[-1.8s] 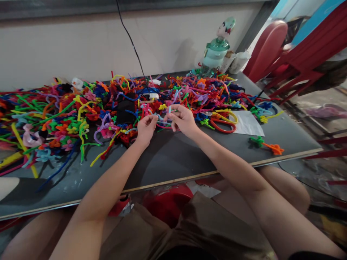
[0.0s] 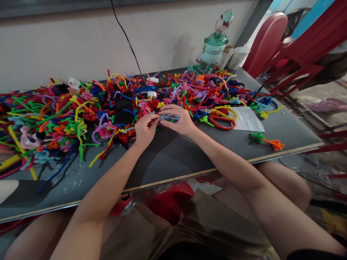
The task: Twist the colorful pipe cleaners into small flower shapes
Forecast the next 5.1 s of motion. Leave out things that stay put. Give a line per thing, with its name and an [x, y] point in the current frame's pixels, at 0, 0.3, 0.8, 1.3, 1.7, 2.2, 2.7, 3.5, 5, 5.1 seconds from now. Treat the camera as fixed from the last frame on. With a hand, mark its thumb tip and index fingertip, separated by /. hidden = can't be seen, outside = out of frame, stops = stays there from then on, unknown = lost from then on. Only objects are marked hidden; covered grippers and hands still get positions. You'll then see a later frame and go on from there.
left hand: [160, 118]/[161, 118] [159, 118]/[161, 119] [160, 116]/[159, 118] [156, 114]/[156, 116] [151, 112]/[153, 116] [156, 113]/[155, 115] [159, 120]/[161, 115] [160, 118]/[160, 118] [163, 120]/[163, 118] [164, 121]/[163, 117]
right hand: [160, 121]/[158, 117] [161, 120]/[158, 118] [164, 118]/[162, 117] [166, 116]/[164, 115] [166, 115]/[165, 115] [161, 119]/[159, 112] [162, 119]/[160, 116] [163, 117]/[163, 116] [166, 122]/[160, 117] [166, 122]/[160, 118]

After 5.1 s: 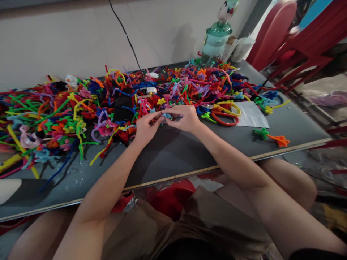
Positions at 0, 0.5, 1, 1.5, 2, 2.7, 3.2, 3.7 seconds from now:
right hand: [166, 119]/[160, 115] [166, 116]/[163, 118] [164, 115]/[164, 118] [167, 111]/[165, 114] [163, 110]/[166, 115] [165, 110]/[161, 113] [161, 115]/[161, 118] [163, 113]/[163, 120]

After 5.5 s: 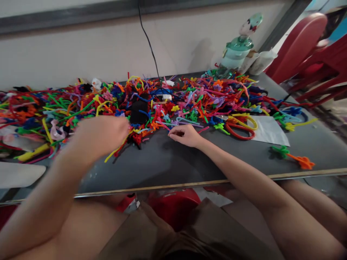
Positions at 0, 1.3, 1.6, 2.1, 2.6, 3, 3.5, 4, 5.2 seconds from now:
light blue pipe cleaner: hidden hidden hidden [169, 123] [169, 123] [180, 107] [175, 110] [180, 109] [177, 115]
left hand: [135, 121]/[129, 123] [167, 122]/[174, 117] [166, 122]/[174, 115] [151, 117]/[161, 115] [146, 118]/[155, 116] [152, 114]/[156, 111] [164, 112]/[168, 111] [167, 114]/[170, 112] [175, 115]/[175, 111]
right hand: [170, 136]/[169, 137] [191, 111]/[187, 101] [187, 114]/[181, 108] [177, 124]/[177, 125] [177, 125]/[177, 125] [192, 110]/[188, 111] [194, 108]/[185, 109] [195, 109]/[188, 108] [181, 119]/[178, 120]

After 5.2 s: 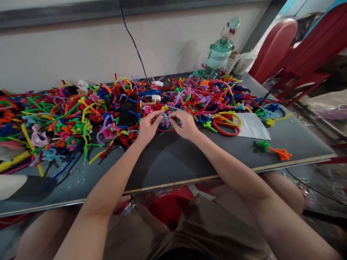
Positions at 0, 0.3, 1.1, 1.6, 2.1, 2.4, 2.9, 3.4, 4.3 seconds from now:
light blue pipe cleaner: [166, 116] [165, 116] [173, 122] [173, 123] [167, 123] [168, 118] [166, 122] [163, 122] [168, 122]
left hand: [163, 116]/[164, 113] [164, 117]/[164, 118] [172, 125]/[170, 132] [171, 128]/[166, 136] [164, 126]/[161, 131] [163, 121]/[160, 130] [168, 123]/[158, 133] [162, 113]/[156, 127] [172, 125]/[169, 132]
right hand: [170, 120]/[168, 121] [168, 117]/[168, 122] [178, 113]/[186, 122] [177, 113]/[184, 122] [170, 122]/[179, 130] [174, 114]/[170, 114] [171, 120]/[163, 123] [167, 125]/[163, 129] [169, 120]/[167, 121]

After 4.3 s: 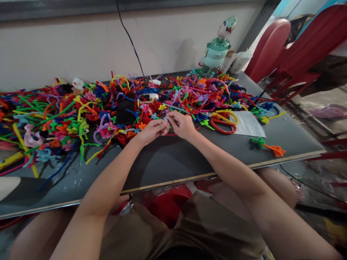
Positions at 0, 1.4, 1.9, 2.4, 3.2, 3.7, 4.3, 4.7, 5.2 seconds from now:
left hand: [170, 123]/[167, 130] [167, 120]/[167, 120] [168, 120]/[166, 119] [166, 117]/[161, 115] [165, 126]/[167, 125] [163, 122]/[162, 128] [165, 127]/[164, 130] [162, 119]/[161, 125] [164, 120]/[163, 121]
right hand: [167, 118]/[165, 120] [167, 120]/[163, 122] [167, 114]/[166, 116] [164, 116]/[162, 118] [167, 128]/[170, 132] [166, 124]/[166, 127] [166, 127]/[169, 130] [165, 124]/[165, 126] [162, 122]/[164, 127]

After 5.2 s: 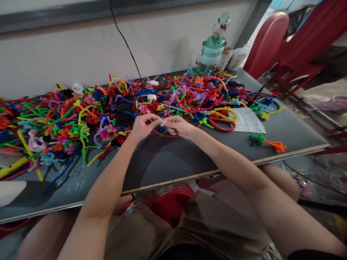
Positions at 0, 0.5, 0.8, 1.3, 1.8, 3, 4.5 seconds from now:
light blue pipe cleaner: [162, 123] [161, 118] [158, 117] [159, 114] [158, 115] [162, 111] [160, 110]
left hand: [161, 121]/[161, 122] [160, 115]/[159, 120] [159, 113]/[156, 119] [159, 115]/[158, 114] [158, 116]/[158, 118] [158, 119]/[157, 112] [156, 113]/[158, 111]
right hand: [160, 123]/[162, 127] [161, 118]/[163, 123] [160, 120]/[159, 125] [160, 118]/[159, 123] [158, 118]/[157, 124] [162, 116]/[164, 120] [163, 117]/[163, 119]

